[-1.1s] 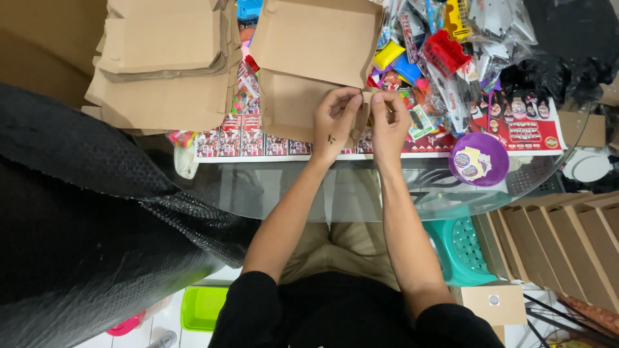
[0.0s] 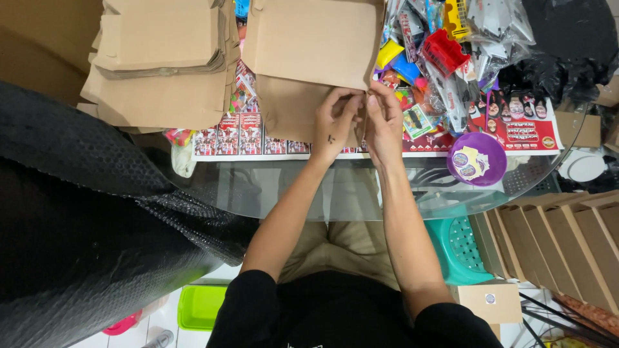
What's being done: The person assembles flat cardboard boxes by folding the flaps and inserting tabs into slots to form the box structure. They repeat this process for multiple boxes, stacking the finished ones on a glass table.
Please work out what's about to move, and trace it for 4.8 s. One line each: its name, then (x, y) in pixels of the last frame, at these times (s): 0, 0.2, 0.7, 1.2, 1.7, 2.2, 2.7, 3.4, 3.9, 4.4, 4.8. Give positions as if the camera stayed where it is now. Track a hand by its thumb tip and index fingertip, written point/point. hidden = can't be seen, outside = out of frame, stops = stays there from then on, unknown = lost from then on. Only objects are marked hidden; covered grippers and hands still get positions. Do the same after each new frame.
brown cardboard box with hinged lid: (313, 77) (316, 75) (323, 70) (321, 75) (348, 71) (360, 69) (364, 67) (375, 43) (380, 48) (373, 52) (373, 57)
left hand: (359, 96)/(361, 92) (360, 100)/(365, 92) (364, 102)/(363, 99) (363, 105)/(360, 109) (344, 97)/(343, 85) (307, 77)/(288, 51) (308, 80)/(313, 68) (318, 72)/(326, 55) (332, 81)/(335, 62) (325, 79)/(325, 63) (315, 78)/(310, 61)
right hand: (369, 98)/(369, 85) (367, 99)/(371, 87) (375, 98)/(368, 91) (360, 102)/(359, 95) (396, 95)/(388, 93) (413, 92)/(405, 80) (418, 81)/(421, 63) (350, 73)/(353, 59) (340, 69)/(340, 69) (331, 77)/(338, 66) (331, 77)/(335, 71)

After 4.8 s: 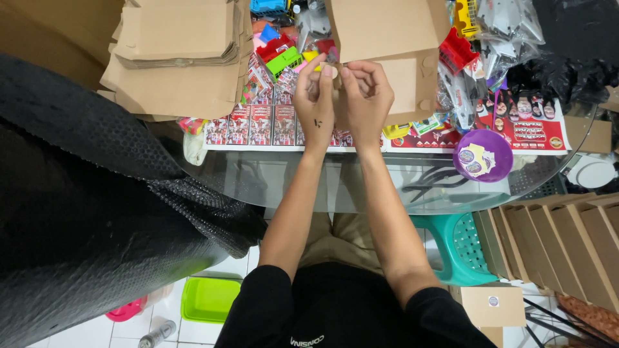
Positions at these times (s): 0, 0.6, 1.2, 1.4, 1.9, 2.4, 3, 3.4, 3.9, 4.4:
brown cardboard box with hinged lid: (388, 54) (395, 60) (394, 61) (395, 62) (391, 63) (388, 70) (371, 68) (351, 76) (336, 118) (337, 129)
left hand: (329, 73)/(325, 56) (340, 76)/(337, 67) (336, 77)/(339, 73) (325, 73)/(343, 72) (333, 75)/(341, 65) (329, 79)/(339, 68) (296, 74)/(329, 63) (306, 79)/(277, 38) (298, 78)/(283, 44) (286, 68)/(284, 44)
right hand: (345, 73)/(349, 67) (353, 74)/(352, 68) (349, 78)/(349, 71) (348, 82)/(349, 72) (339, 86)/(342, 73) (338, 89)/(336, 84) (320, 98)/(326, 94) (330, 111)/(335, 103) (397, 69)/(399, 61) (397, 72)/(397, 67)

